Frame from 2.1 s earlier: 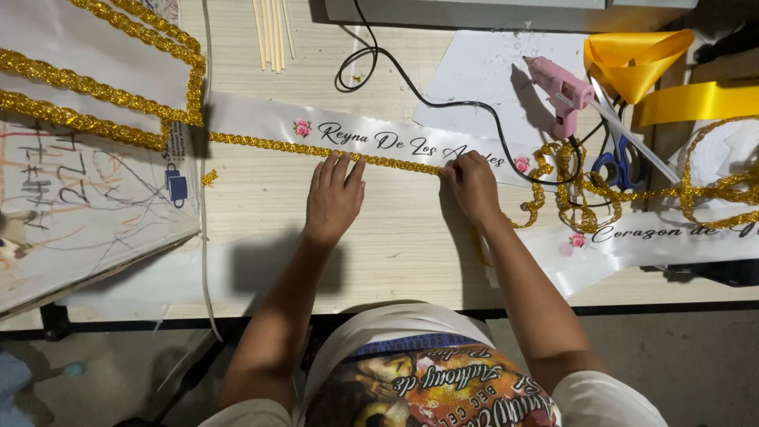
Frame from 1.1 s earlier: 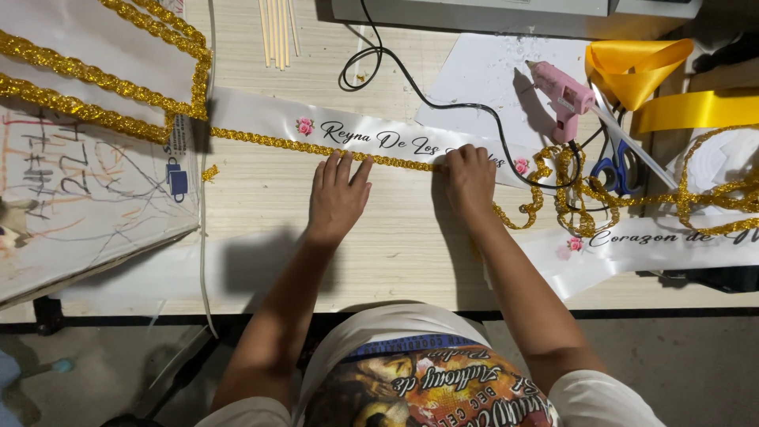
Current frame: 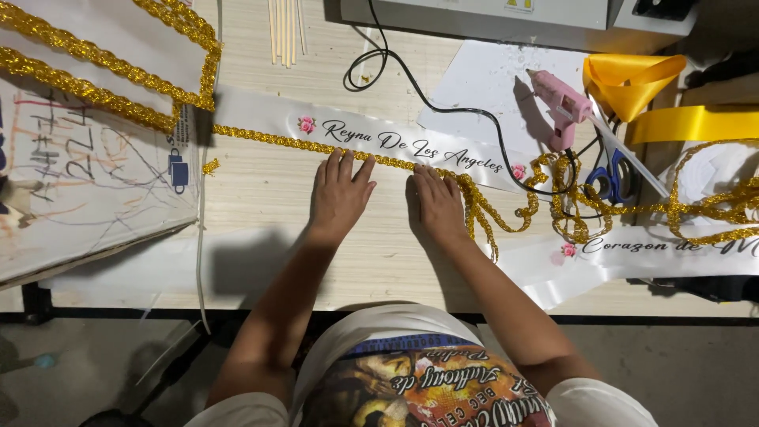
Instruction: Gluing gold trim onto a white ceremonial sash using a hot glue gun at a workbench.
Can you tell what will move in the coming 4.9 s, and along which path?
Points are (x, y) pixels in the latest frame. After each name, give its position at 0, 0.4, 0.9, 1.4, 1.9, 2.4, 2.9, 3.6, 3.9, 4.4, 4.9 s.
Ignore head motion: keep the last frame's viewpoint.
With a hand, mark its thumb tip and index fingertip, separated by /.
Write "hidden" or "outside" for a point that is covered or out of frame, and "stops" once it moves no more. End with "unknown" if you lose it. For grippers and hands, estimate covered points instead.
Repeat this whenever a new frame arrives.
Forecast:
right hand: (426, 195)/(417, 172) (422, 191)/(413, 167) (439, 195)/(426, 170) (441, 197)/(440, 169) (504, 176)/(500, 169) (430, 189)/(423, 169) (435, 184)/(428, 163) (475, 183)/(477, 173) (400, 190)/(391, 168) (479, 192)/(488, 177) (470, 189)/(471, 175)

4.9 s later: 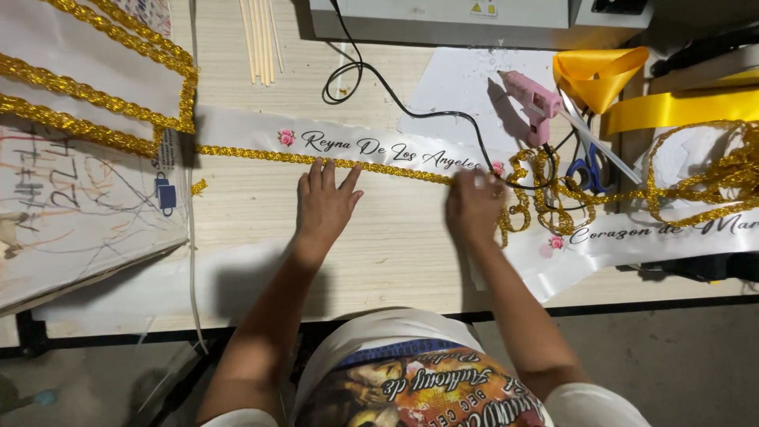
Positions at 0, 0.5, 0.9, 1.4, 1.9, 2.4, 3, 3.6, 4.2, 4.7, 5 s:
white 'Reyna De Los Angeles' sash: (362, 146) (362, 146) (362, 146) (362, 146) (362, 146) (369, 143) (370, 132) (336, 126) stops
long gold braided trim: (395, 171) (397, 173) (395, 171) (397, 168) (400, 170) (402, 169) (402, 164) (365, 155) stops
left hand: (361, 193)/(357, 165) (359, 193)/(357, 166) (361, 194)/(356, 167) (360, 190)/(356, 165) (253, 158)/(210, 160) (284, 141)/(234, 140) (265, 110)/(233, 88) (264, 141)/(235, 126) (428, 172)/(428, 167) (419, 165)/(418, 163) (417, 166)/(414, 168)
right hand: (456, 187)/(456, 173) (429, 190)/(430, 173) (408, 194)/(412, 191) (415, 198)/(417, 197) (420, 188)/(421, 182) (454, 188)/(454, 187) (461, 186)/(456, 183) (455, 181)/(455, 196) (434, 169)/(423, 178) (427, 166)/(417, 178) (435, 163)/(425, 169)

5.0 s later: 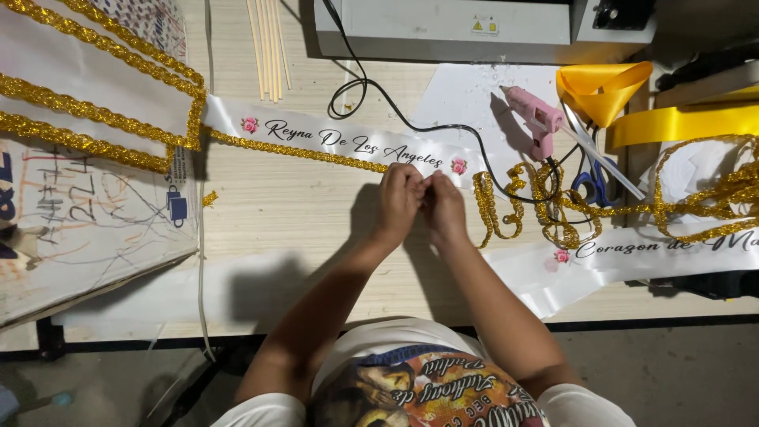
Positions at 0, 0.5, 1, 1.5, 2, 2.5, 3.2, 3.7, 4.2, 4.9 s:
white 'Reyna De Los Angeles' sash: (343, 140) (348, 141) (348, 141) (348, 141) (348, 141) (348, 141) (348, 141) (358, 151) (352, 157) (357, 152)
long gold braided trim: (369, 166) (371, 165) (370, 166) (373, 166) (375, 170) (384, 176) (373, 213) (381, 188) (373, 198) (376, 199)
left hand: (419, 177)/(417, 178) (412, 201)/(411, 195) (418, 187)/(418, 184) (401, 197)/(399, 196) (374, 182)/(373, 175) (381, 186)/(380, 182) (351, 168)/(345, 174) (353, 179)/(346, 171) (340, 181)/(335, 172) (350, 177)/(348, 170)
right hand: (438, 174)/(428, 179) (454, 183)/(459, 199) (452, 183)/(442, 186) (472, 185)/(474, 178) (444, 203)/(448, 198) (366, 209)/(363, 201) (587, 249)/(585, 245) (464, 208)/(471, 200) (484, 194)/(487, 184) (455, 269)/(448, 257)

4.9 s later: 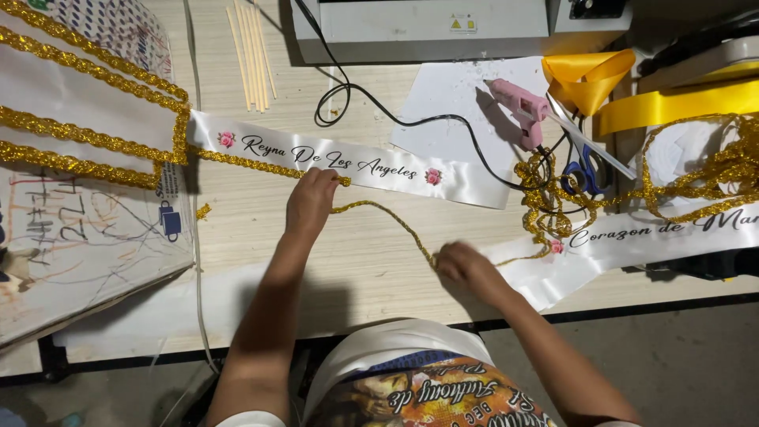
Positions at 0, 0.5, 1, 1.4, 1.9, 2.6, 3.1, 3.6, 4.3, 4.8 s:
pink hot glue gun: (523, 103) (523, 103) (510, 107) (595, 70) (422, 155) (422, 160) (427, 161) stops
left hand: (337, 183)/(334, 177) (343, 187)/(337, 179) (345, 198)/(333, 185) (351, 183)/(344, 177) (351, 179)/(346, 176) (334, 180)/(312, 162) (335, 187)/(315, 166) (336, 190)/(323, 166) (305, 177)/(301, 162) (305, 165)/(304, 161)
right hand: (449, 267)/(441, 256) (525, 155)/(545, 155) (519, 119)/(526, 107) (577, 99)/(585, 88) (433, 166)/(431, 159) (431, 172)/(434, 167) (436, 173)/(436, 170) stops

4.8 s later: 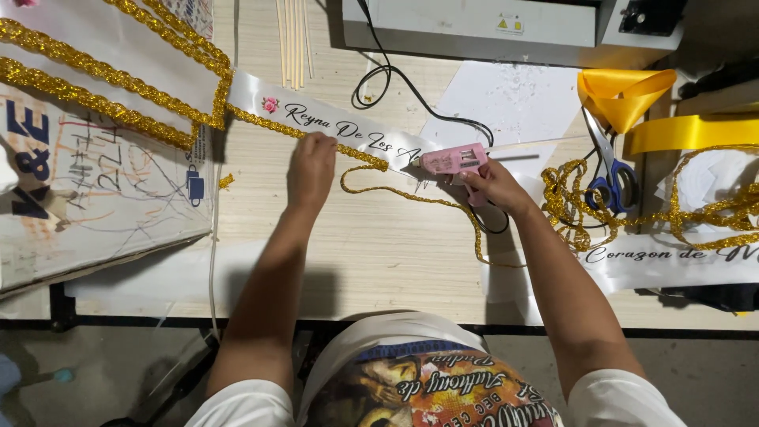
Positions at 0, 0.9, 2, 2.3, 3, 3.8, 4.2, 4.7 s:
pink hot glue gun: (455, 160) (455, 158) (424, 152) (419, 150) (419, 151) (442, 157) (455, 162) (467, 167)
left hand: (334, 147)/(334, 143) (353, 159)/(354, 147) (379, 159)/(379, 156) stops
right hand: (462, 174)/(460, 172) (462, 172)/(461, 170) (431, 164)/(433, 158) (427, 163)/(433, 160) (428, 164)/(436, 162) (448, 169)/(455, 169) (461, 176)/(466, 174) (472, 179)/(477, 175)

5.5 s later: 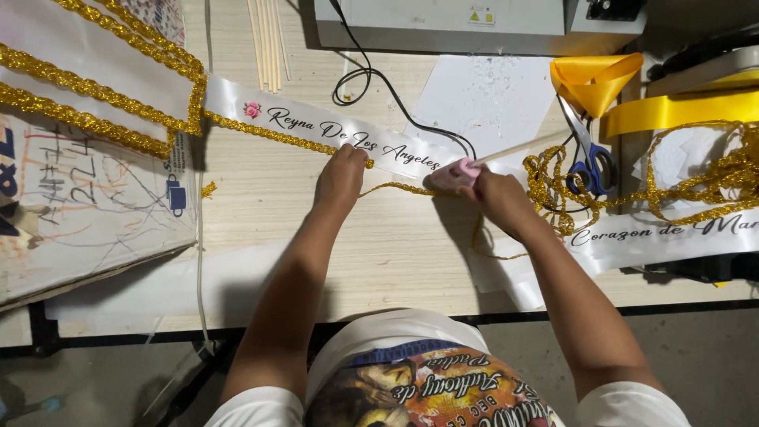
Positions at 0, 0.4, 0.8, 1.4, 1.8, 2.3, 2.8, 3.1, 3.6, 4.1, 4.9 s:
pink hot glue gun: (458, 176) (526, 157) (550, 120) stops
left hand: (361, 162)/(364, 159) (356, 167)/(356, 157) (361, 168)/(356, 164) (342, 164)/(338, 161) (337, 173)/(332, 165) (337, 169)/(332, 162) (334, 167)/(333, 162) (332, 174)/(339, 164) (336, 177)/(347, 163) stops
right hand: (459, 189)/(472, 184) (523, 178)/(524, 164) (542, 138)/(544, 144) (485, 170)/(480, 163) (472, 154)/(463, 144) (532, 192)/(530, 184) (465, 224)/(462, 207) (362, 200)/(361, 193) (400, 211)/(405, 209) (413, 217)/(415, 213) (442, 197)/(443, 198)

